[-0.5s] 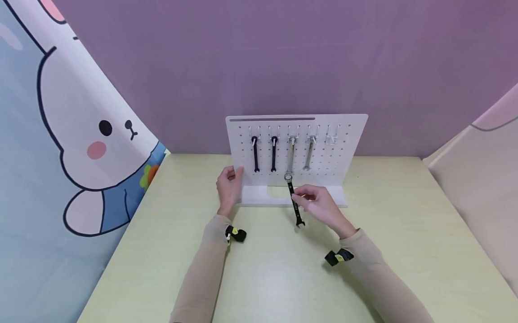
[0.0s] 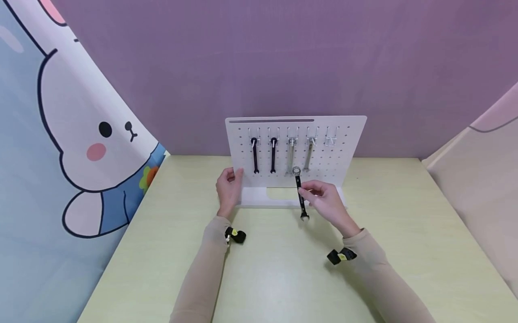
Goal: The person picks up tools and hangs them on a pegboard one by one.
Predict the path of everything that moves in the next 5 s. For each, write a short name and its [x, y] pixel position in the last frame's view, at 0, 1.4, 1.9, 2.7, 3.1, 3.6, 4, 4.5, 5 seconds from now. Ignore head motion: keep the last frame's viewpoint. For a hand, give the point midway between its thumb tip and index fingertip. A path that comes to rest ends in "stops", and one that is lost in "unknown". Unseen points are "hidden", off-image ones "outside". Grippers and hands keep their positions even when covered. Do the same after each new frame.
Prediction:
large silver combination wrench: [300, 194] [312, 177] [320, 171] [328, 169] [329, 168] [328, 166] [327, 165] [326, 163] [327, 160]
right hand: [298, 189] [311, 171] [319, 165] [327, 161] [328, 160] [327, 158] stops

